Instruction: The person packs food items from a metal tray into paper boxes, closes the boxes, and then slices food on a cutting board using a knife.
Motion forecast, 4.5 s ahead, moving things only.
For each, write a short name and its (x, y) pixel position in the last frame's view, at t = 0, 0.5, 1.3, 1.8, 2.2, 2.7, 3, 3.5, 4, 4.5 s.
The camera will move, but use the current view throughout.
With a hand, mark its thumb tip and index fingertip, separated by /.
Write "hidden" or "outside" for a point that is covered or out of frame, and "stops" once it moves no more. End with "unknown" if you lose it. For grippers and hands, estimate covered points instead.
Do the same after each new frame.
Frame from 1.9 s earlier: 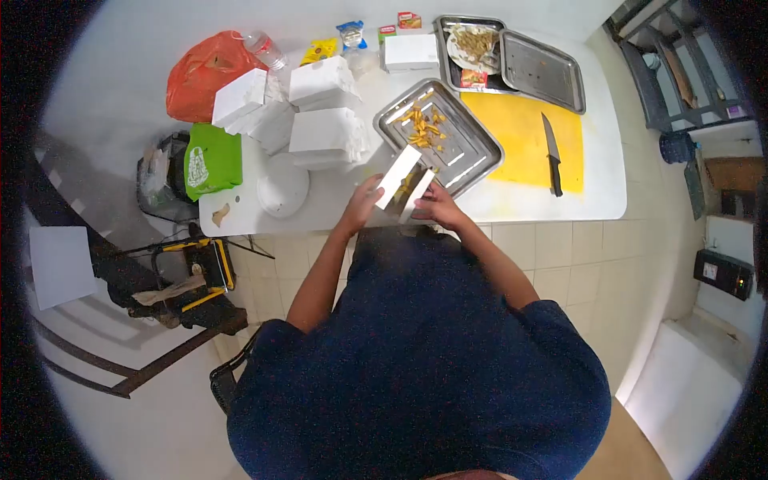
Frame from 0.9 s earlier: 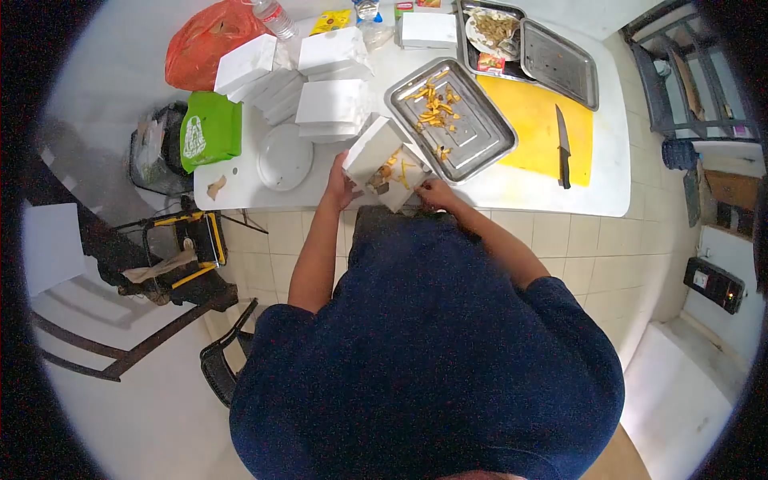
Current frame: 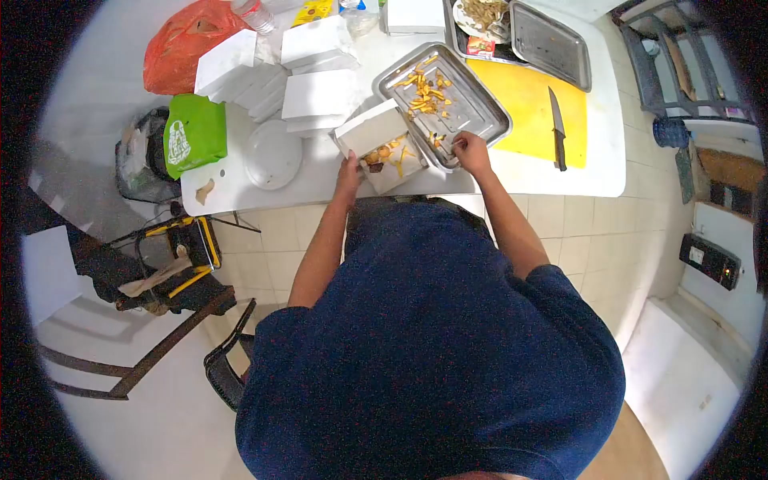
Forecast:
left hand: (351, 151)/(356, 152) (354, 151)/(359, 154) (352, 154)/(355, 152) (354, 155)/(358, 153) (360, 158)/(353, 149) (342, 159)/(339, 136) (345, 180)/(350, 159) (357, 195)/(359, 168) (367, 199)/(362, 166) (363, 178)/(343, 160)
right hand: (456, 145)/(455, 140) (443, 140)/(441, 138) (443, 143)/(444, 140) (435, 143)/(441, 144) (420, 137)/(422, 120) (407, 131)/(394, 113) (415, 152)/(395, 143) (419, 172)/(398, 153) (418, 174)/(398, 155) (404, 167)/(415, 149)

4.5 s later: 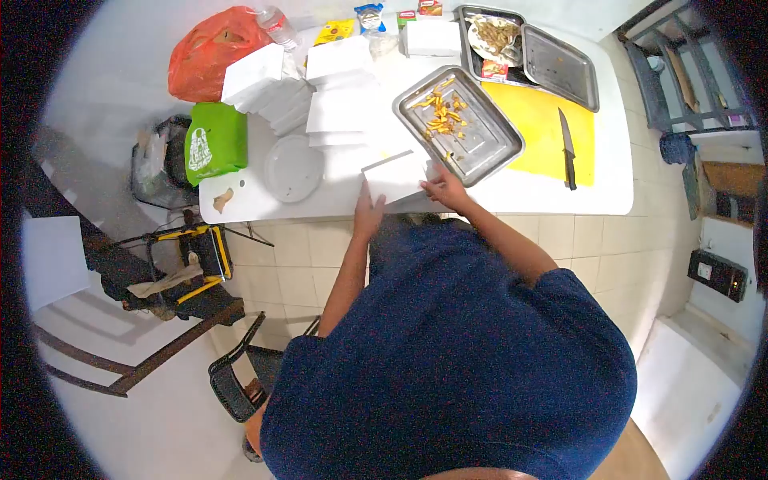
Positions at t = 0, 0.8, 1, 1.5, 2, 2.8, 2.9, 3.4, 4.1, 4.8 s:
white paper food box: (397, 178) (390, 178) (390, 175) (386, 177) (378, 178) (381, 183) (379, 183) (329, 163) (323, 111) (326, 117)
left hand: (382, 195)/(363, 177) (373, 191)/(359, 189) (372, 186)/(360, 185) (374, 189)/(364, 182) (363, 183)/(356, 180) (367, 197)/(364, 180) (365, 201)/(364, 181) (310, 174)/(301, 152) (287, 117)/(304, 122) (299, 119)/(322, 112)
right hand: (421, 185)/(432, 169) (414, 187)/(422, 192) (412, 185)/(419, 187) (404, 185)/(415, 183) (399, 186)/(408, 191) (399, 195)/(410, 183) (397, 194)/(408, 182) (361, 179)/(373, 165) (344, 108)/(372, 88) (335, 100)/(348, 99)

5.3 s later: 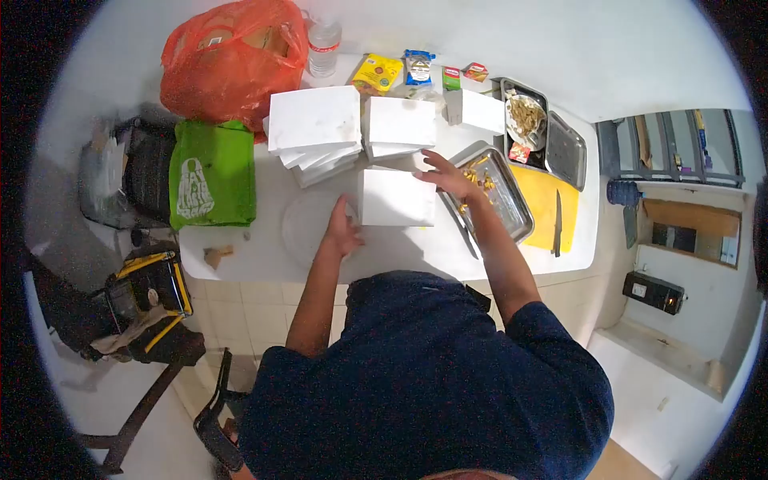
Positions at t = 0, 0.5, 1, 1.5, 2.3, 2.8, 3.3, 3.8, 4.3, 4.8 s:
white paper food box: (397, 197) (402, 192) (400, 192) (443, 200) (498, 127) (490, 110) (507, 121) (494, 196) (447, 227) (410, 213)
white paper food box: (480, 112) (480, 112) (480, 112) (480, 112) (480, 112) (487, 121) (495, 132) (482, 210) (439, 243) (357, 244)
left hand: (352, 194)/(354, 203) (380, 174)/(388, 174) (381, 173)/(359, 157) (441, 201)/(419, 168) (498, 130)/(475, 100) (494, 112)/(475, 86) (511, 118)/(495, 95) (486, 196)/(465, 165) (411, 236)/(400, 204) (342, 258)/(323, 232)
right hand: (417, 174)/(424, 153) (428, 171)/(418, 171) (423, 183)/(437, 173) (470, 191)/(468, 174) (510, 124)/(510, 121) (501, 109)/(503, 107) (520, 122)/(519, 119) (517, 192)/(511, 185) (476, 222)/(469, 212) (439, 212)/(432, 200)

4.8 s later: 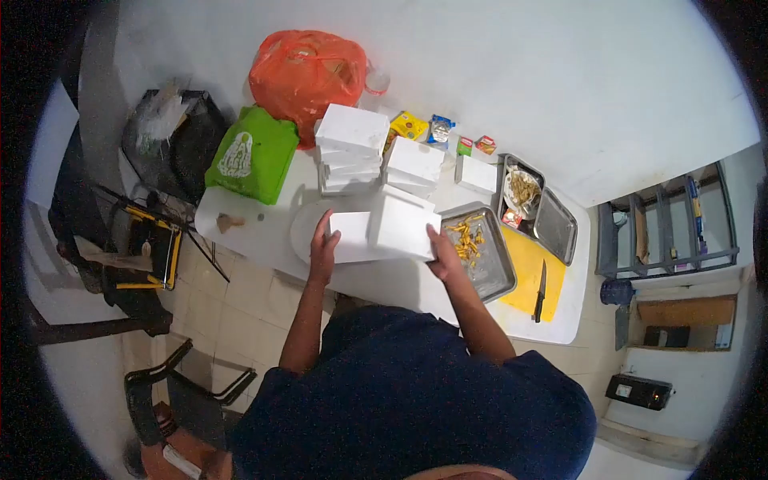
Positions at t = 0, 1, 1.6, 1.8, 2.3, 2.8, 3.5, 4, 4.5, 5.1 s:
white paper food box: (354, 238) (348, 255) (392, 279) (406, 280) (424, 284) (438, 292) (435, 291) (430, 285) (421, 287) (419, 284)
left hand: (339, 235)/(331, 211) (320, 258)/(320, 231) (371, 281)/(370, 254) (390, 284)/(389, 257) (427, 304)/(414, 267) (436, 318)/(437, 275) (437, 315)/(428, 277) (434, 307)/(420, 275) (430, 310)/(411, 280) (416, 282)/(410, 279)
right hand: (428, 226)/(425, 221) (419, 234)/(442, 227) (418, 288)/(418, 280) (433, 290)/(434, 282) (444, 292)/(443, 286) (461, 302)/(459, 294) (454, 309)/(452, 297) (441, 305)/(438, 301) (431, 305)/(429, 303) (432, 310)/(433, 312)

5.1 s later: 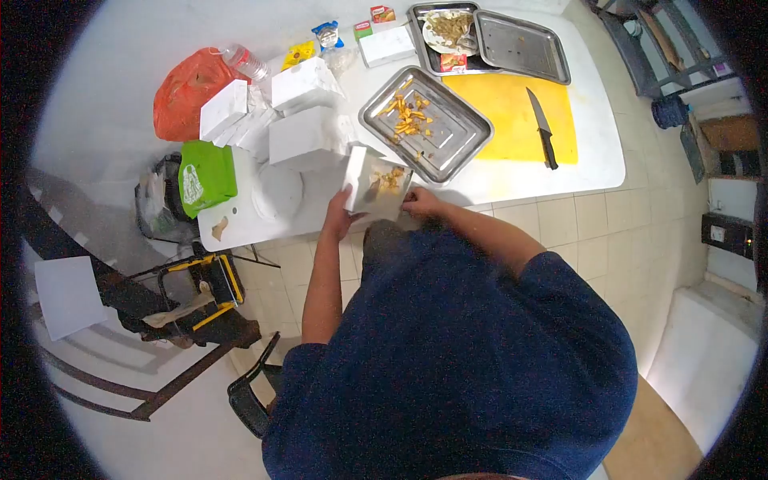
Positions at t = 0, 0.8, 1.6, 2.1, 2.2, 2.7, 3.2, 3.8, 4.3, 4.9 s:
white paper food box: (377, 185) (368, 180) (375, 180) (373, 179) (373, 178) (374, 176) (374, 176) (373, 177) (363, 173) (362, 180)
left hand: (349, 188)/(356, 186) (344, 202)/(337, 192) (360, 199)/(357, 193) (358, 196)/(356, 191) (357, 195)/(356, 190) (354, 193)/(354, 189) (355, 191)/(358, 188) (355, 190)/(358, 188) (336, 180)/(326, 169) (338, 196)/(331, 177)
right hand: (399, 205)/(406, 207) (403, 191)/(403, 192) (415, 133)/(418, 126) (418, 133)/(418, 129) (418, 131)/(419, 128) (423, 136)/(427, 135) (414, 154)/(420, 151) (402, 178)/(402, 174) (388, 150)/(386, 127) (389, 156)/(367, 145)

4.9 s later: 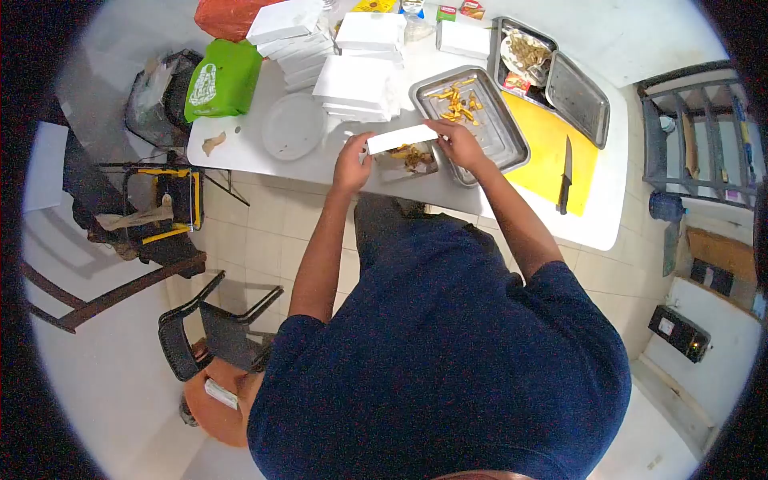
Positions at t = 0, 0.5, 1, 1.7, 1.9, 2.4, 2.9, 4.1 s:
white paper food box: (403, 151) (405, 158) (408, 159) (404, 158) (406, 159) (402, 160) (402, 156) (376, 151)
left hand: (371, 156)/(373, 134) (379, 181)/(385, 158) (388, 192)/(390, 170) (388, 180)/(384, 166) (386, 175)/(383, 165) (386, 182)/(381, 168) (384, 175)/(380, 163) (358, 157)/(348, 147)
right hand: (439, 140)/(424, 121) (444, 165)/(431, 146) (442, 178)/(432, 163) (429, 169)/(433, 176) (430, 166)/(432, 177) (426, 174)/(432, 176) (426, 168)/(429, 174) (398, 158)/(406, 158)

